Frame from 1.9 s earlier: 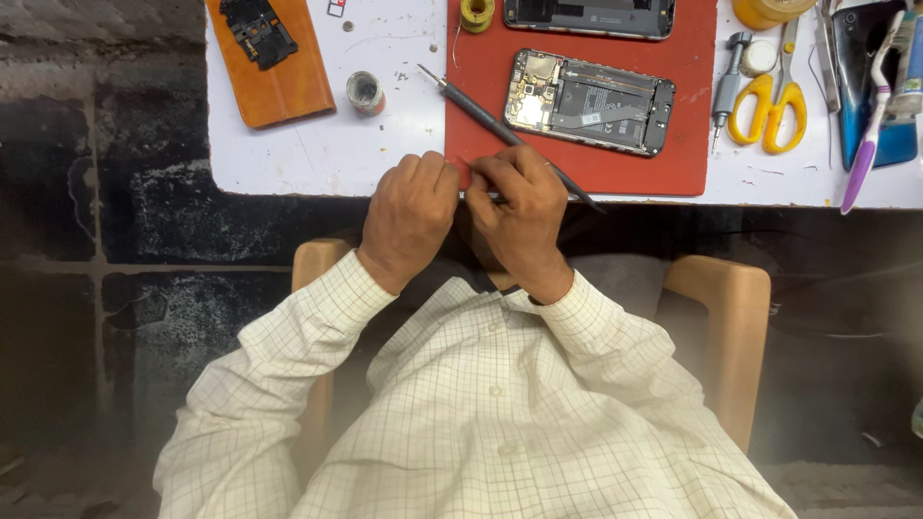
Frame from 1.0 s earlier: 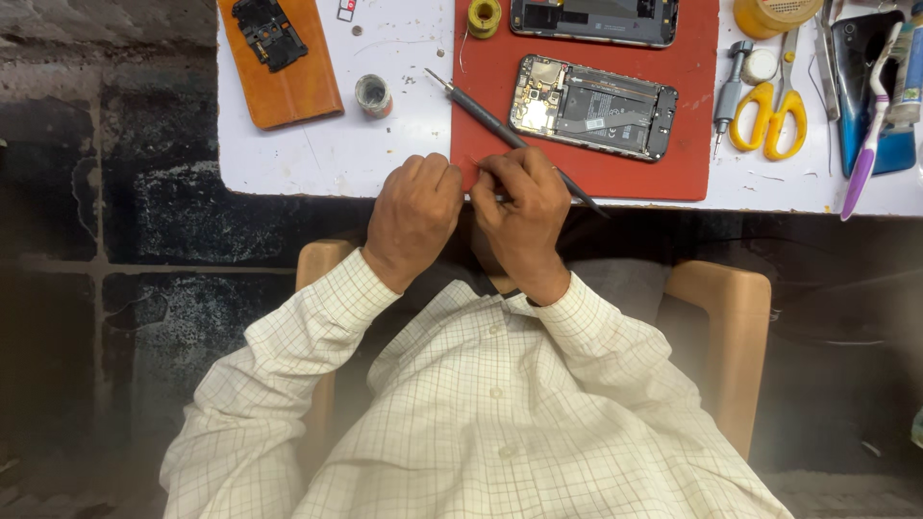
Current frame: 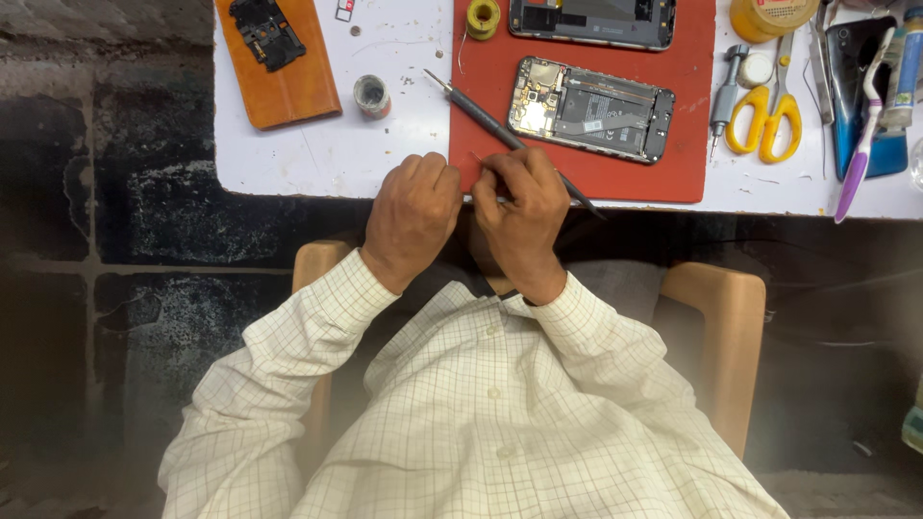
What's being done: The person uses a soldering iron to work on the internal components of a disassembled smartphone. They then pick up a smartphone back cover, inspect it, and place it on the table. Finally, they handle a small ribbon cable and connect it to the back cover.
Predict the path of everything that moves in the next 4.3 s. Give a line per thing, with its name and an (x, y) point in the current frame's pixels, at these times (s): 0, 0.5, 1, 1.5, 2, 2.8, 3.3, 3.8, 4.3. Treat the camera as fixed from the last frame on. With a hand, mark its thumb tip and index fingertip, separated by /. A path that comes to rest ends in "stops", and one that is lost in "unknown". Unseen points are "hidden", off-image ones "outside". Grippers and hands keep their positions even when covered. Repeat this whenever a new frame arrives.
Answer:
small metal blade: (477, 163) (473, 166) (471, 170) (516, 149) (559, 129) (474, 89) (481, 96) (486, 157) (465, 164)
left hand: (450, 183)/(443, 194) (449, 185)/(443, 196) (449, 182)/(441, 189) (440, 178)/(437, 182) (440, 171)/(434, 172) (438, 166)/(435, 169) (438, 168)/(434, 169) (437, 172)/(432, 176) (436, 173)/(429, 178)
right hand: (489, 166)/(489, 160) (484, 172)/(483, 166) (483, 175)/(484, 170) (529, 155)/(530, 148) (571, 137)/(575, 131) (487, 86)/(492, 85) (495, 100)/(501, 95) (500, 168)/(501, 159) (477, 174)/(478, 165)

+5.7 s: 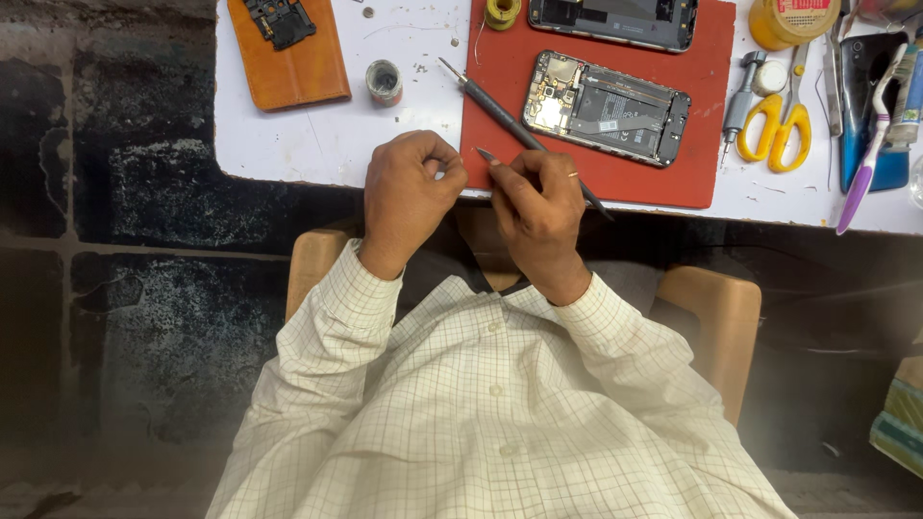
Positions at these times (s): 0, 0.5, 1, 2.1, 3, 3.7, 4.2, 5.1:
small metal blade: (487, 157) (486, 156) (508, 171) (515, 175) (515, 175) (530, 167) (600, 143) (613, 144)
left hand: (453, 163)/(448, 169) (453, 165)/(448, 169) (447, 113)/(440, 113) (452, 54)/(444, 55) (438, 58)/(430, 59) (439, 49)/(433, 46) (455, 69)/(446, 73) (432, 52)/(430, 56)
right hand: (498, 175)/(495, 163) (499, 172)/(497, 165) (520, 185)/(521, 180) (526, 177)/(525, 174) (525, 176)/(525, 174) (536, 173)/(540, 165) (600, 149)/(609, 143) (612, 146)/(620, 139)

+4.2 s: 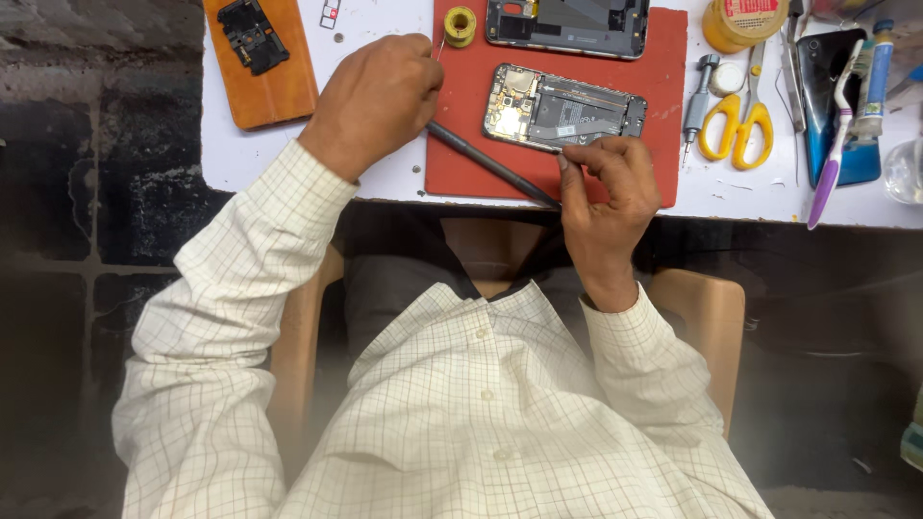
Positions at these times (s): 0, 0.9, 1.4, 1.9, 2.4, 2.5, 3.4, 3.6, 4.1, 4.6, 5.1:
black soldering iron: (482, 160) (482, 160) (482, 160) (482, 160) (465, 161) (453, 164) (582, 163) (600, 116) (586, 105) (540, 85) (535, 78)
small metal blade: (555, 150) (566, 150) (658, 86) (670, 81) stops
left hand: (426, 89)/(418, 94) (404, 75)/(403, 79) (397, 121)/(389, 120) (413, 193)/(411, 188) (487, 204)/(492, 196) (502, 191)/(510, 181) (513, 260)/(523, 257) (460, 202)/(460, 200) (430, 160)/(426, 162) stops
right hand: (565, 157)/(571, 150) (576, 154)/(582, 147) (670, 97)/(677, 89) (602, 142)/(616, 139) (516, 191)/(523, 181) (523, 211)/(533, 206) (711, 200)/(613, 141) (681, 139)/(639, 123) (663, 126)/(631, 101) (538, 93)/(532, 71) (534, 87)/(525, 66)

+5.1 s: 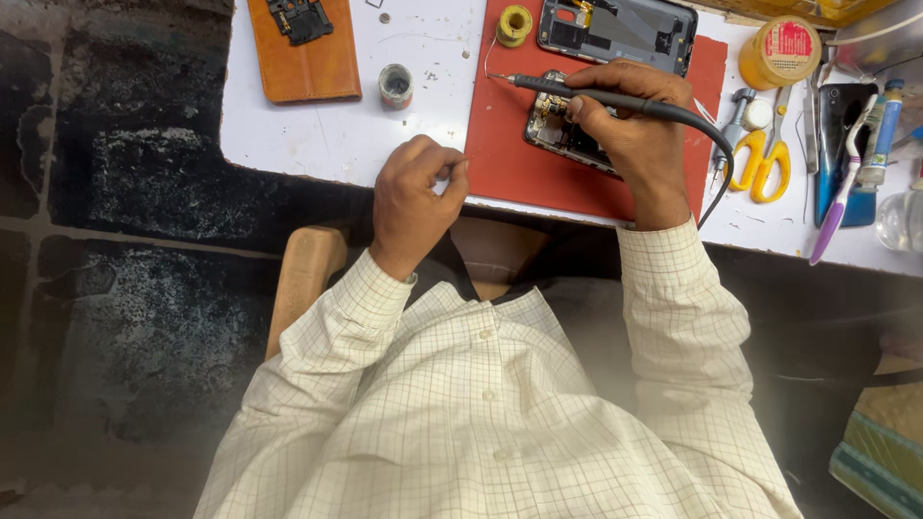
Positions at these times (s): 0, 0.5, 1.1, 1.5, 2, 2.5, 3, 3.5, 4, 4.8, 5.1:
black soldering iron: (601, 97) (601, 96) (576, 220) (561, 229) (558, 229) (559, 230) (559, 230) (606, 219) (579, 225) (569, 202) (587, 187)
thin piece of wire: hidden hidden (473, 159) (472, 161) (472, 161) (473, 161) (473, 162) (465, 167) (461, 163) (501, 208) (527, 181)
left hand: (463, 165)/(458, 165) (464, 166)/(459, 168) (459, 170)/(454, 174) (460, 172)/(455, 174) (460, 172)/(454, 178) (462, 172)/(455, 177) (461, 172)/(454, 177) (458, 166)/(456, 174) (453, 162)/(450, 174) (482, 210)/(482, 224) (439, 184)/(427, 168)
right hand: (577, 102)/(572, 80) (575, 102)/(571, 82) (562, 215)/(564, 195) (537, 214)/(541, 199) (537, 214)/(537, 195) (537, 214)/(538, 197) (536, 216)/(538, 200) (595, 211)/(602, 194) (558, 210)/(557, 187) (516, 208)/(534, 189) (534, 181)/(559, 162)

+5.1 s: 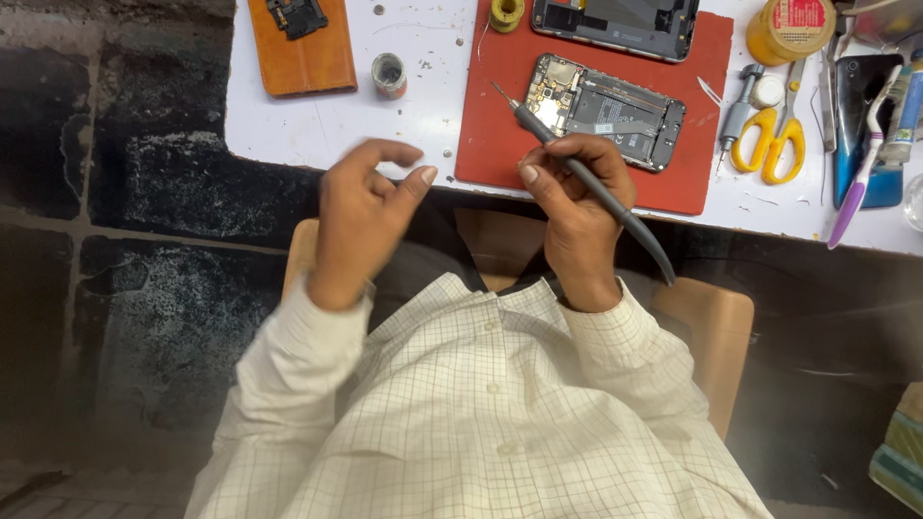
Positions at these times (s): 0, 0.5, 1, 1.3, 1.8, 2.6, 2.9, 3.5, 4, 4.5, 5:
black soldering iron: (583, 172) (556, 173) (579, 208) (559, 222) (548, 225) (547, 225) (547, 225) (552, 222) (576, 134) (571, 117) (591, 138)
thin piece of wire: (521, 167) (490, 175) (464, 148) stops
left hand: (431, 172)/(420, 157) (482, 181)/(476, 175) (454, 151)/(447, 157) (455, 152)/(450, 163) (453, 157)/(452, 166) (451, 160)/(450, 169) stops
right hand: (529, 167)/(553, 147) (507, 173)/(528, 152) (555, 186)/(564, 162) (530, 201)/(536, 186) (520, 202)/(527, 188) (517, 204)/(524, 188) (517, 201)/(525, 186) (525, 202)/(532, 188) (542, 120)/(548, 106) (531, 102)/(534, 86) (557, 127)/(561, 113)

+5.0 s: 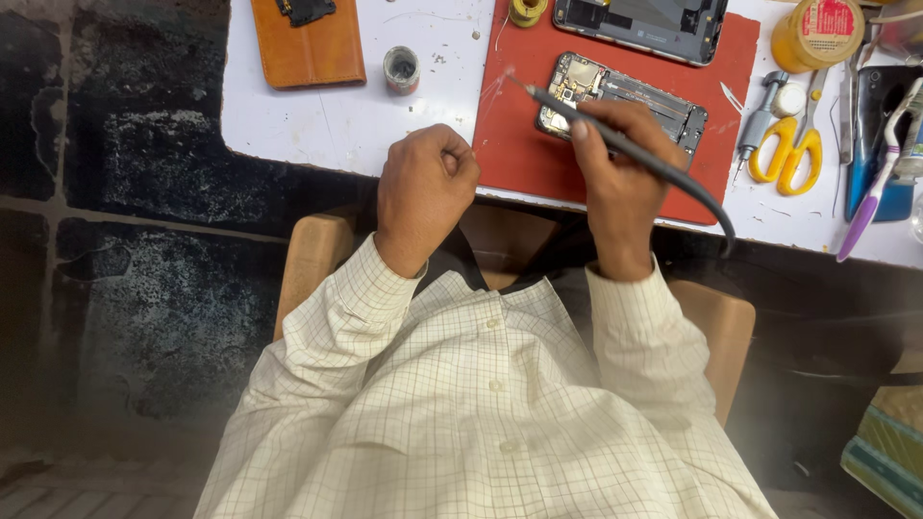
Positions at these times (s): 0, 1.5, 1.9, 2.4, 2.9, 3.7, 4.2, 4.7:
black soldering iron: (613, 138) (580, 211) (580, 211) (579, 212) (577, 215) (572, 222) stops
right hand: (578, 126)/(583, 110) (547, 194)/(552, 178) (544, 194)/(552, 178) (544, 193)/(551, 177) (543, 196)/(551, 179) (540, 202)/(548, 186) stops

